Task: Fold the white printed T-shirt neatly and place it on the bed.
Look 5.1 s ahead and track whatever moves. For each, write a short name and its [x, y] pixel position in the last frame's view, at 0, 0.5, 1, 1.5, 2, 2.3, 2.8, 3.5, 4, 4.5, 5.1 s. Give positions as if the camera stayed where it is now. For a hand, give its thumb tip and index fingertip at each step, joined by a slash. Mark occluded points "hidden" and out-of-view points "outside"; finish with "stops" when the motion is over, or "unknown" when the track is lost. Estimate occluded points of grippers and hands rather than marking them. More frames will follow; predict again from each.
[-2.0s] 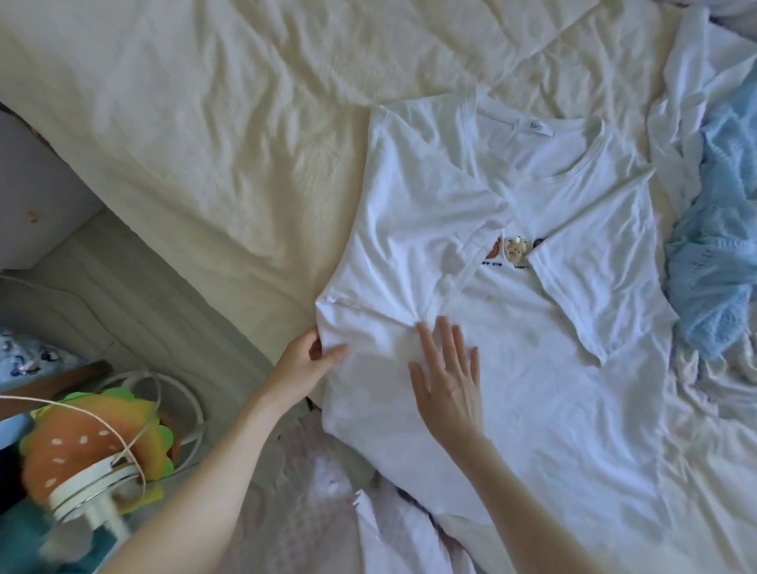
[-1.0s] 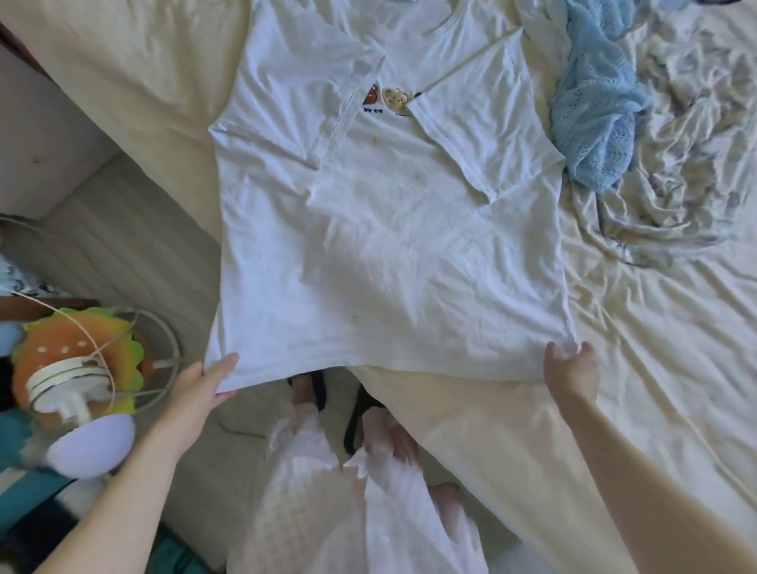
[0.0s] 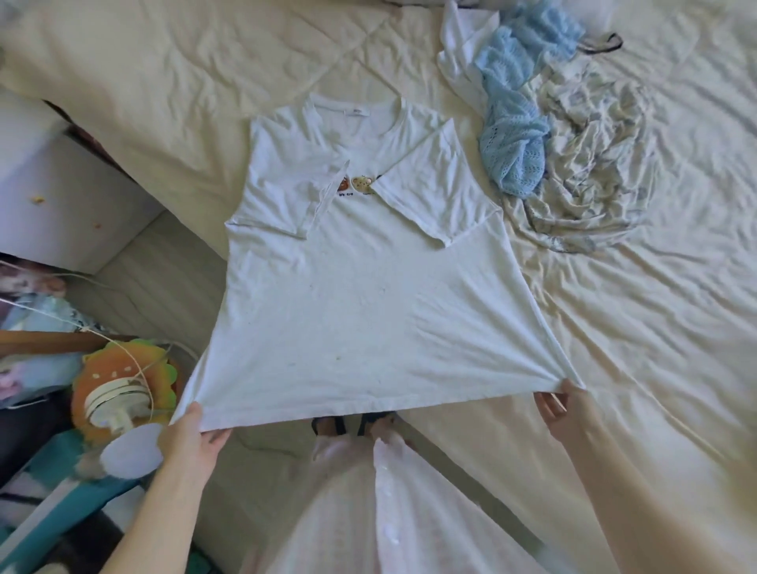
white printed T-shirt: [367, 260] [373, 233] [366, 171] [370, 169] [376, 187] [374, 182] [371, 169] [447, 169] [445, 171] [446, 241] [450, 243]
left hand: [204, 403]/[197, 402] [165, 293]/[162, 287] [191, 127]/[191, 127] [230, 101]/[227, 98] [253, 234]/[267, 242] [243, 232]/[248, 233] [241, 188]/[236, 194] [469, 240]/[480, 220] [383, 236]/[405, 216] [380, 286]/[392, 287] [391, 213]/[387, 213]
right hand: [554, 382]/[557, 377] [579, 276]/[581, 278] [536, 122]/[535, 120] [491, 101]/[493, 97] [374, 241]/[374, 218] [369, 239]/[369, 217] [381, 239]/[379, 223] [498, 214]/[497, 216] [501, 224]/[499, 221] [507, 305]/[511, 304] [526, 233]/[531, 237]

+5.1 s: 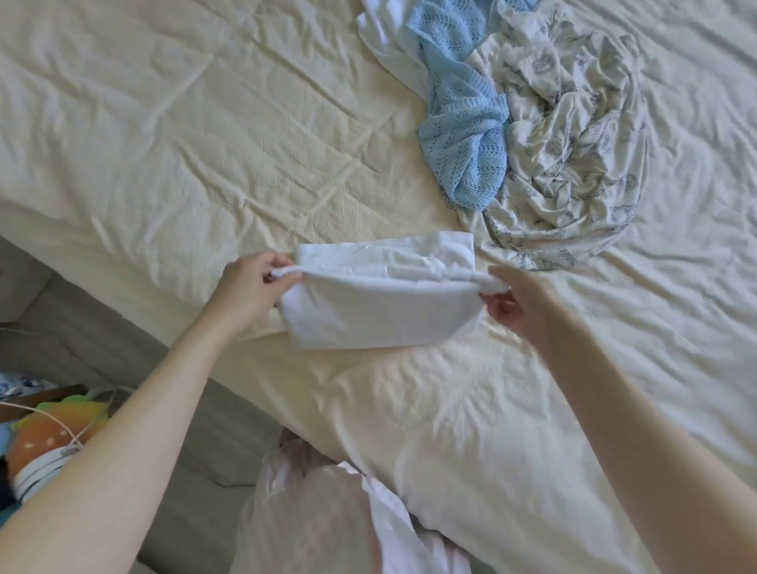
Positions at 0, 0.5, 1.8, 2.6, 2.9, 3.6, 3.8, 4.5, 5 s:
white printed T-shirt: [384, 296] [382, 286] [431, 270] [431, 280] [431, 280] [430, 282] [432, 284] [545, 511] outside
left hand: [298, 271]/[292, 272] [307, 280]/[294, 285] [447, 329]/[440, 278] [429, 324]/[446, 251] [438, 314]/[442, 240] [405, 265]/[397, 265] [404, 266]/[395, 260] [543, 465]/[546, 434] outside
right hand: [483, 272]/[489, 279] [379, 300]/[381, 263] [471, 303]/[468, 300] [455, 323]/[456, 289] [452, 313]/[455, 284] [461, 274]/[463, 274] [466, 279]/[466, 277] outside/[611, 548] outside

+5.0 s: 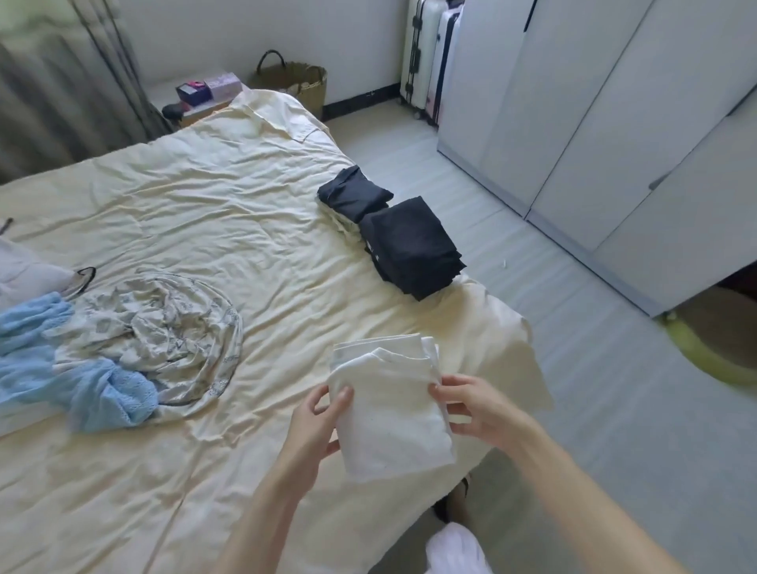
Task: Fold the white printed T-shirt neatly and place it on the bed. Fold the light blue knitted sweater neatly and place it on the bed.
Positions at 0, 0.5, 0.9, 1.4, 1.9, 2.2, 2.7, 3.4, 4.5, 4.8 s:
white printed T-shirt: [390, 406] [455, 246] [387, 160] [360, 196] [354, 193] stops
light blue knitted sweater: [65, 373] [65, 373] [65, 373] [65, 373] [65, 373] [65, 373] [65, 373] [65, 373] [54, 383] outside
left hand: [351, 386]/[351, 380] [429, 232]/[418, 244] [369, 153]/[356, 159] [354, 192]/[336, 188] [362, 191]/[353, 178] [355, 165]/[339, 144] [286, 249]/[248, 225] [60, 566]/[27, 539] [111, 516]/[101, 503] [17, 471]/[12, 449]
right hand: [424, 391]/[420, 386] [478, 225]/[474, 226] [408, 143]/[407, 145] [372, 179]/[374, 177] [374, 178]/[366, 170] [382, 155]/[370, 138] [317, 208]/[290, 175] [96, 456]/[72, 421] [91, 375]/[94, 379] [28, 339]/[7, 345]

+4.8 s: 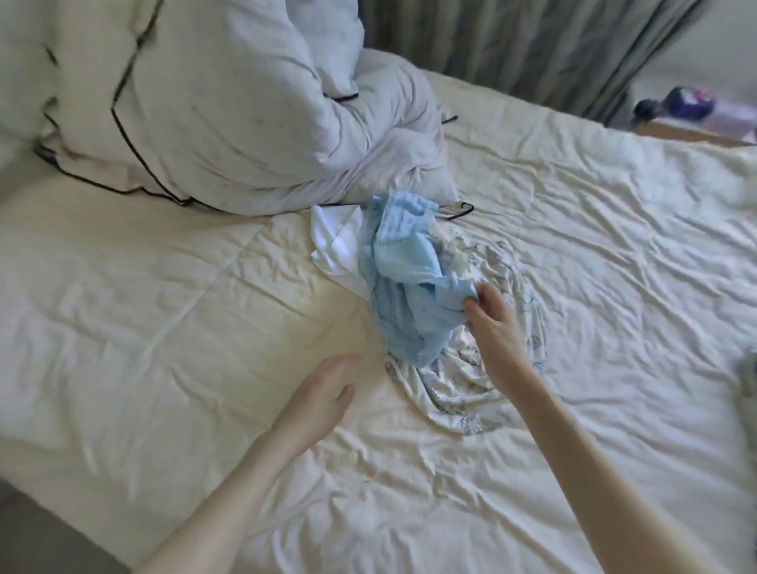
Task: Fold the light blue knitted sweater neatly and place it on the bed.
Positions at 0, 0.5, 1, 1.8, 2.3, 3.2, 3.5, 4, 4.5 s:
light blue knitted sweater: [408, 282] [469, 481] outside hidden [612, 536] hidden hidden hidden [150, 457]
left hand: [351, 381]/[358, 353] [545, 277]/[528, 154] unknown

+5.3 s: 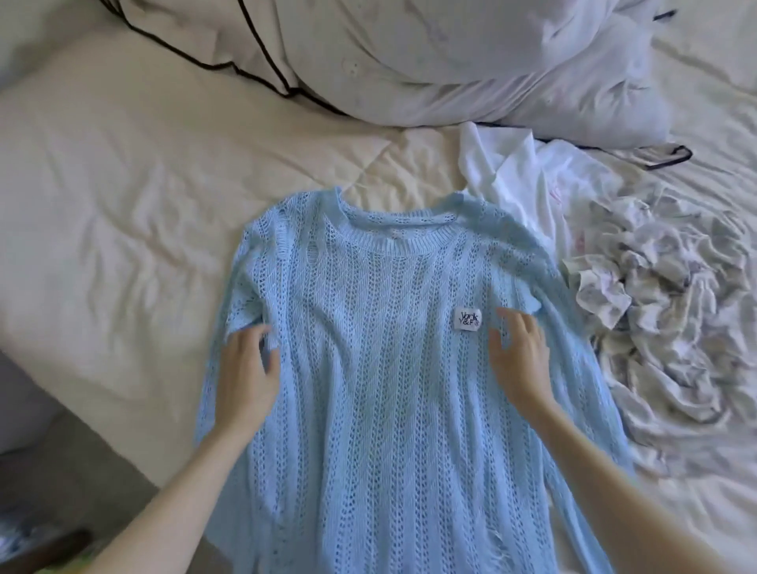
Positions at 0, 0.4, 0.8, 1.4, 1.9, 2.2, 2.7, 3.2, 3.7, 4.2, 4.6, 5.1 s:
light blue knitted sweater: [396, 391] [395, 400] [398, 424] [390, 407] [395, 395] [344, 381] [359, 379] [386, 397] [407, 392] [392, 383] [400, 375] [410, 384]
left hand: [273, 352]/[268, 336] [283, 521]/[266, 526] [184, 571]/[184, 568] [212, 536]/[217, 515] [212, 379]/[204, 400] [45, 297]/[43, 306] [61, 340]/[70, 343] [333, 368]/[340, 333] [338, 420]/[314, 384] [398, 469]/[416, 420] [400, 461]/[430, 414] [278, 391]/[285, 368]
right hand: [493, 332]/[498, 310] [519, 537]/[545, 543] outside [482, 492]/[503, 455] [279, 393]/[293, 351] [254, 355]/[275, 318] [230, 346]/[245, 307] [387, 395]/[362, 393] [418, 490]/[422, 449] [487, 448]/[481, 471] [568, 489]/[566, 504] [469, 389]/[474, 375]

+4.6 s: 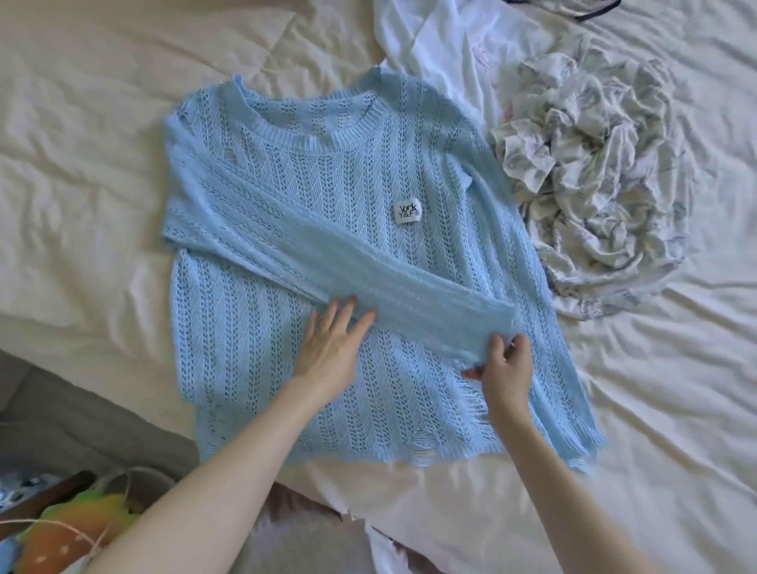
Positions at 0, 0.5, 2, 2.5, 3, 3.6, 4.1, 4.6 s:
light blue knitted sweater: [343, 272] [354, 279] [354, 279] [329, 277] [361, 289] [325, 281] [330, 272] [333, 269]
left hand: [346, 342]/[369, 296] [211, 292]/[215, 272] [199, 297]/[187, 264] [443, 378]/[448, 341] [515, 323]/[509, 327] [312, 305]/[320, 312] [251, 267]/[249, 266] [420, 135]/[414, 139]
right hand: [495, 337]/[493, 348] [399, 263]/[405, 253] [317, 291]/[317, 260] [561, 372]/[585, 362] [553, 377]/[544, 373] [455, 323]/[443, 338] [489, 250]/[489, 253] [467, 204]/[461, 204]

